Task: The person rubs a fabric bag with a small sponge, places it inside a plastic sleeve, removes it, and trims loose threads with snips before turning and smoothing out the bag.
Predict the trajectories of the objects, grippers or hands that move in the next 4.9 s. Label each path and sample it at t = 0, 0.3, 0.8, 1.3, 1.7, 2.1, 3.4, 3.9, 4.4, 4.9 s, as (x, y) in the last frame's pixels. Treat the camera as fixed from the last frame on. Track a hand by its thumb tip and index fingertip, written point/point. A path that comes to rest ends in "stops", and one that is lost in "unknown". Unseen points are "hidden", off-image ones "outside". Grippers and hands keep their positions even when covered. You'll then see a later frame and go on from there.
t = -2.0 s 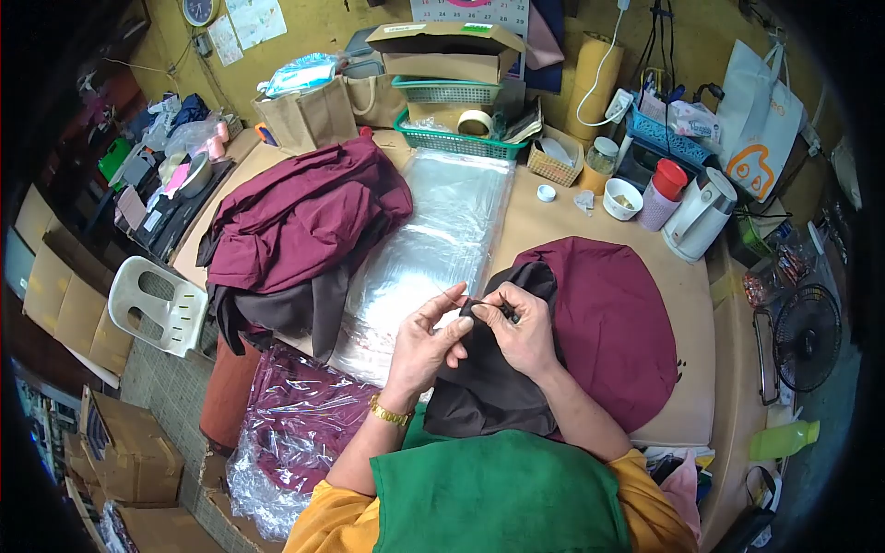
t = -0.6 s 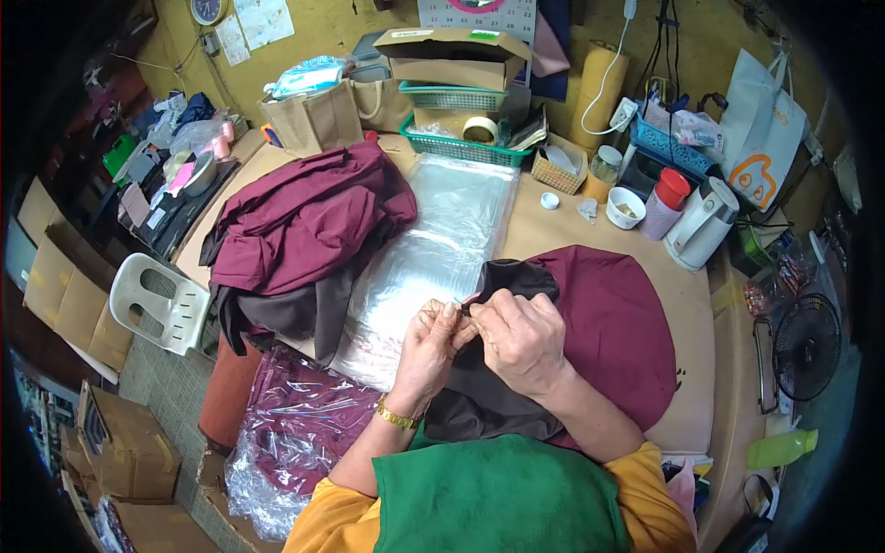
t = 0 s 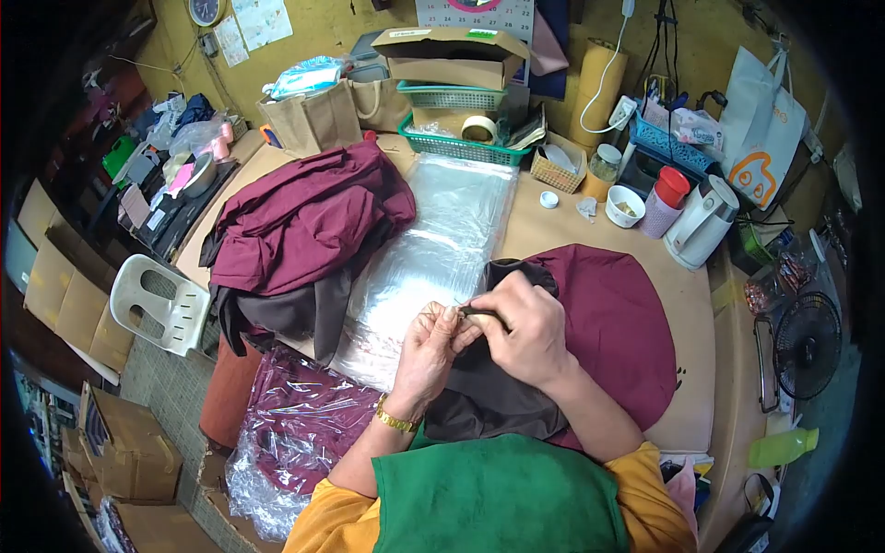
maroon fabric bag with dark lining: (570, 346) (569, 344) (566, 345) (568, 345) (566, 346) (564, 347) (568, 341) (561, 344) (559, 337) (556, 320)
black thread snips: (478, 311) (509, 304) (494, 319) (470, 314) (466, 310) (502, 304) (466, 302) (519, 289) (611, 235) (513, 328)
left hand: (446, 308)/(453, 320) (381, 303)/(397, 310) (453, 312)/(452, 303) (432, 304)/(437, 312) (440, 307)/(441, 316) (427, 306)/(435, 320) (436, 292)/(451, 299) (374, 272)/(396, 283) (365, 308)/(374, 331) (440, 309)/(435, 331)
right hand: (482, 315)/(485, 302) (482, 307)/(492, 299) (483, 323)/(489, 308) (473, 327)/(476, 304) (472, 319)/(481, 309) (471, 313)/(480, 303) (479, 308)/(478, 296) (492, 286)/(494, 287) (585, 226)/(580, 228) (510, 324)/(520, 285)

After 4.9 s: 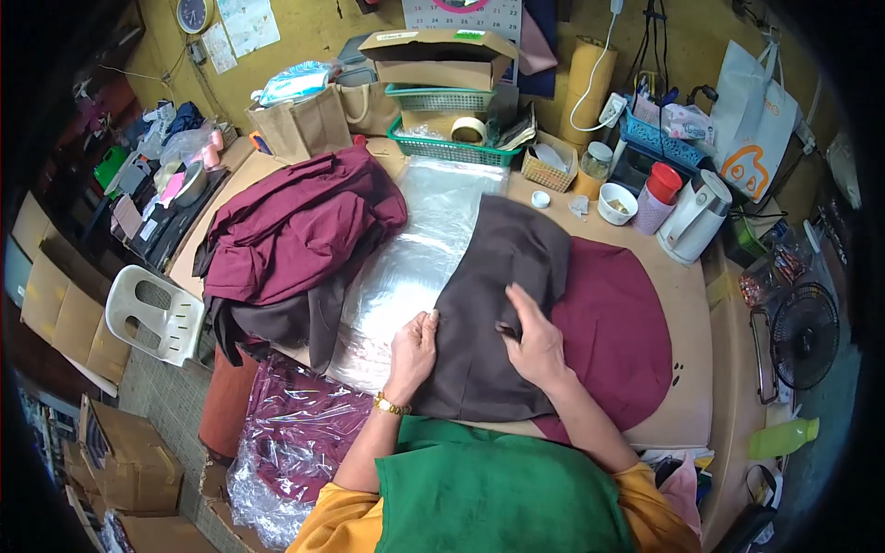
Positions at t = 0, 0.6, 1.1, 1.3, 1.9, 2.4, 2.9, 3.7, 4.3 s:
maroon fabric bag with dark lining: (550, 321) (571, 323) (566, 320) (564, 321) (565, 323) (595, 302) (597, 299) (600, 297) (600, 305)
black thread snips: (507, 330) (547, 328) (474, 329) (470, 335) (500, 306) (514, 306) (527, 306) (497, 333) (535, 328)
left hand: (434, 313)/(429, 335) (442, 319)/(440, 328) (432, 331)/(430, 334) (433, 329)/(431, 333) (427, 319)/(397, 284) (484, 352)/(474, 359) (475, 379)/(469, 355) (455, 333)/(463, 341) (460, 342)/(468, 342)
right hand: (505, 326)/(513, 287) (544, 331)/(543, 310) (476, 341)/(475, 322) (470, 344)/(474, 325) (487, 316)/(501, 295) (501, 285)/(498, 272) (505, 303)/(516, 312) (501, 342)/(504, 321) (512, 325)/(517, 310)

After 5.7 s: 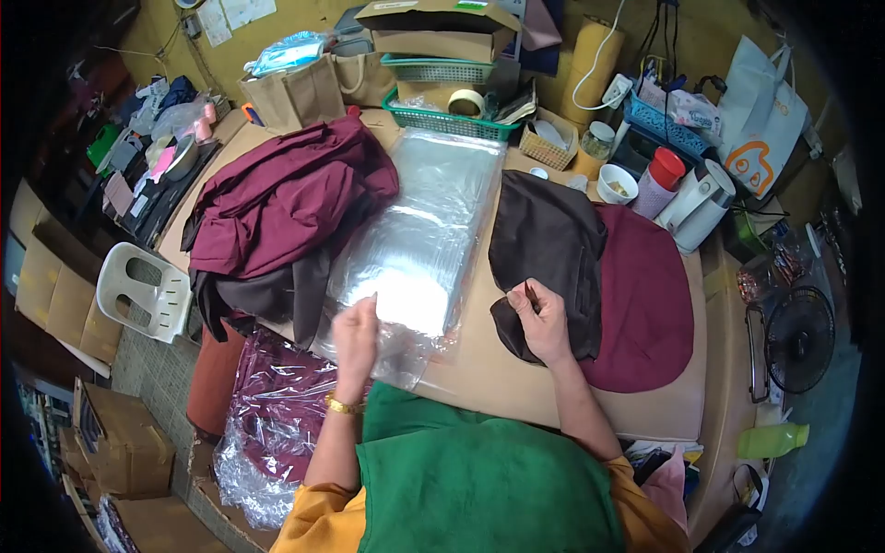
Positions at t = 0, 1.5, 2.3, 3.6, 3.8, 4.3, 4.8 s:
maroon fabric bag with dark lining: (595, 283) (577, 313) (524, 303) (524, 303) (518, 250) (475, 307) (470, 305)
black thread snips: (532, 297) (495, 308) (573, 174) hidden hidden (601, 251) (601, 251)
left hand: (376, 302)/(379, 319) (448, 356)/(456, 320) (362, 330)/(372, 328) (447, 337)/(420, 284) (432, 307)/(432, 287) (473, 344)/(468, 316) (468, 329)/(460, 298)
right hand: (509, 290)/(516, 306) (477, 314)/(479, 291) (557, 167)/(558, 166) (514, 255)/(510, 233) (572, 197)/(555, 161) (570, 329)/(555, 306) (570, 334)/(544, 312)

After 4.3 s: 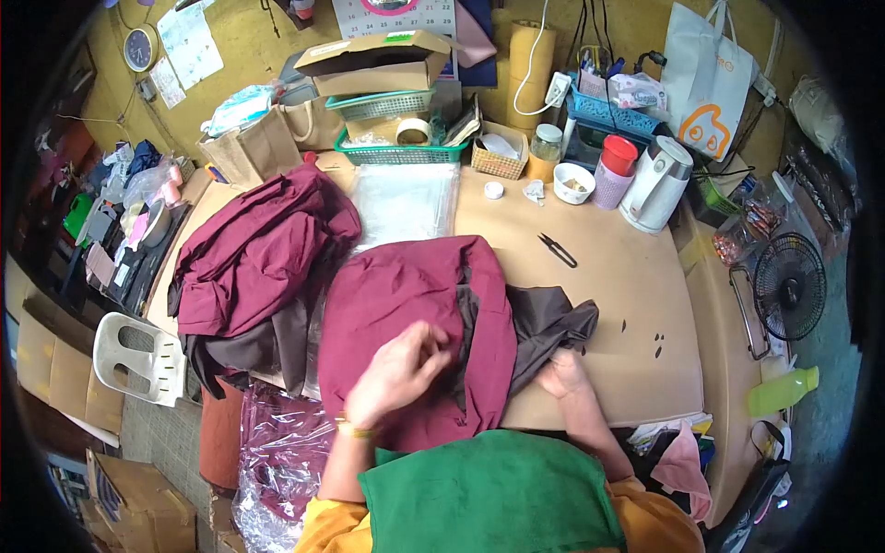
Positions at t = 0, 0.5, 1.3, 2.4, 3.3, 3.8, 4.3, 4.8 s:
maroon fabric bag with dark lining: (440, 332) (438, 331) (432, 322) (498, 243) (473, 257) (481, 266) (461, 269) (454, 266)
left hand: (448, 366)/(439, 341) (446, 352)/(432, 324) (516, 396)/(508, 398) (371, 355)/(369, 321) (498, 496)/(555, 459) (490, 383)/(505, 371) (399, 347)/(408, 348) (406, 295)/(367, 272)
right hand: (544, 334)/(526, 314) (545, 339)/(516, 323) (490, 331)/(462, 316) (496, 247)/(507, 216) (523, 247)/(539, 213) (489, 305)/(490, 272) (533, 361)/(519, 352) (490, 269)/(513, 264)

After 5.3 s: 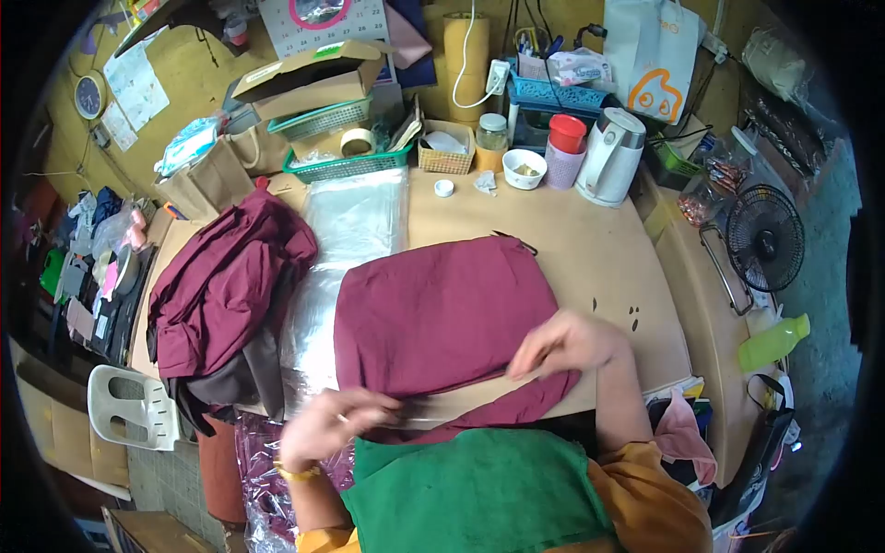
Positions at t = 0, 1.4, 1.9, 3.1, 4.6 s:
maroon fabric bag with dark lining: (445, 318) (469, 283) (478, 290) (470, 298) (415, 277)
left hand: (383, 419)/(391, 405) (406, 375)/(392, 362) (410, 375)/(398, 359) (394, 391)/(383, 358) (476, 315)/(462, 324)
right hand: (540, 366)/(523, 364) (527, 331)/(528, 323) (422, 384)/(421, 372) (472, 345)/(467, 344) (486, 329)/(496, 342)

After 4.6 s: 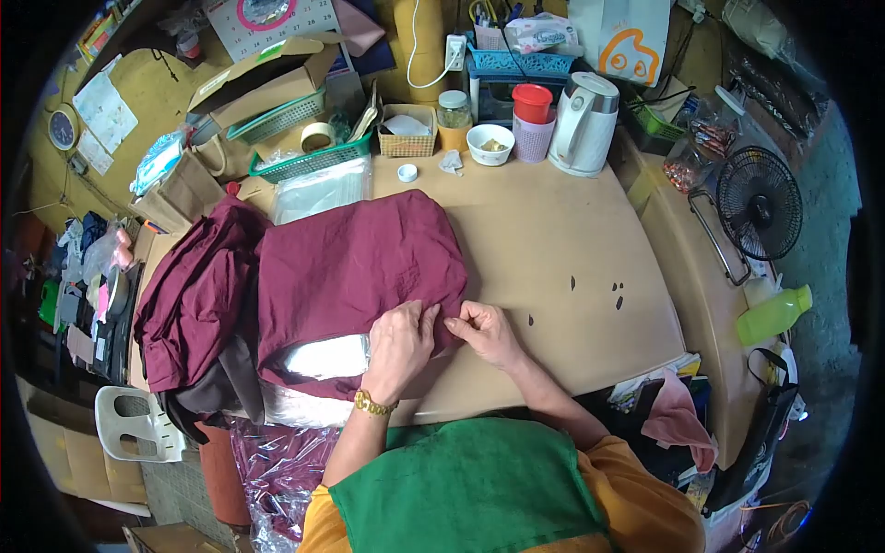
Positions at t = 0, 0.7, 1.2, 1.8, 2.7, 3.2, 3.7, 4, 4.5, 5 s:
maroon fabric bag with dark lining: (362, 274) (363, 273) (323, 264) (366, 281) (364, 277) (353, 283) stops
left hand: (433, 307)/(422, 316) (429, 366)/(411, 358) (285, 320)/(291, 297) (457, 332)/(444, 327) (417, 373)/(397, 340) (430, 337)/(402, 315) (425, 324)/(402, 338) (415, 290)/(396, 313) (422, 299)/(398, 318) (402, 328)/(388, 342)
right hand: (450, 319)/(462, 332) (459, 298)/(451, 309) (420, 279)/(408, 251) (479, 324)/(481, 324) (468, 282)/(445, 282) (456, 284)/(436, 286) (459, 290)/(452, 289) (446, 306)/(439, 305) (428, 310)/(415, 301) (440, 303)/(435, 307)

